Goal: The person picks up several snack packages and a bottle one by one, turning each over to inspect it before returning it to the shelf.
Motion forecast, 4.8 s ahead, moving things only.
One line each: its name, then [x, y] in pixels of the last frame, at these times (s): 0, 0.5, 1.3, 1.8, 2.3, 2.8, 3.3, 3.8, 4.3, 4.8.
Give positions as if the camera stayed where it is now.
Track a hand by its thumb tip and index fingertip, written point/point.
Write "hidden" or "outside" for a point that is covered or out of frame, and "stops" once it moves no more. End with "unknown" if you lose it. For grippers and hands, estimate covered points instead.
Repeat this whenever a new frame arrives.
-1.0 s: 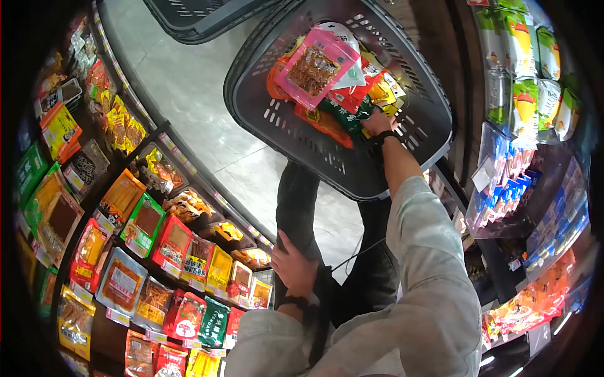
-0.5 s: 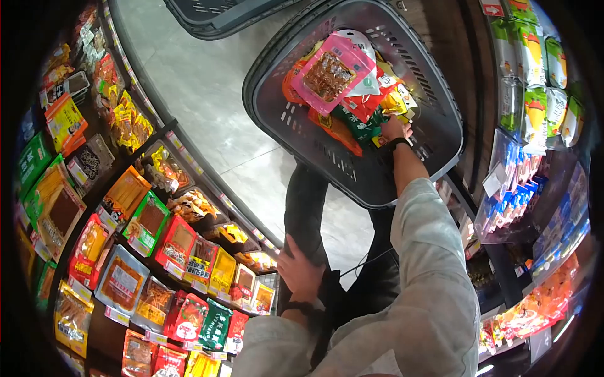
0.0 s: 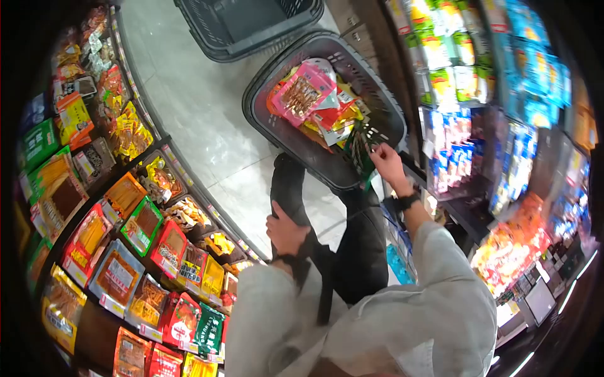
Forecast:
dark green LVSHUANG snack packet: [360, 151] [332, 314] outside [304, 376] outside outside outside [238, 370] [224, 349] [221, 346]
left hand: [309, 229]/[272, 204] [280, 305]/[266, 275] outside outside/[302, 374] outside outside outside outside/[242, 376] [229, 356]/[232, 345] [225, 356]/[226, 343]
right hand: [374, 154]/[379, 158] [419, 323]/[426, 331] outside outside outside outside outside [224, 374]/[219, 370] [208, 358]/[208, 350] [202, 352]/[202, 337]

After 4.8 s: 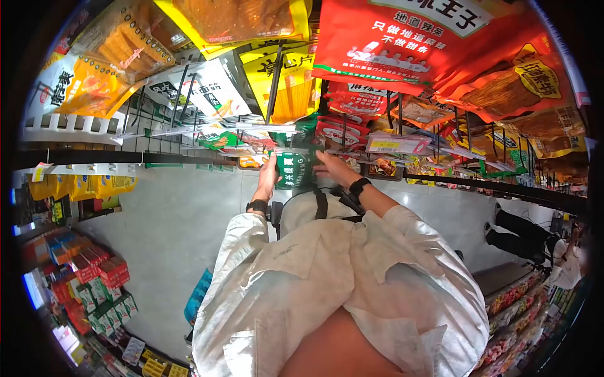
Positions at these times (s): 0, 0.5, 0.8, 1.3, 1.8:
dark green LVSHUANG snack packet: [295, 168] [295, 163] [297, 161] [295, 156] [298, 145]
left hand: [273, 153]/[278, 158] [269, 146]/[276, 152] [273, 145]/[280, 149] [274, 141]/[281, 141] [273, 150]/[276, 156]
right hand: [317, 151]/[318, 154] [321, 156]/[317, 157] [346, 168]/[338, 165] [366, 219]/[363, 217] [374, 227]/[372, 223]

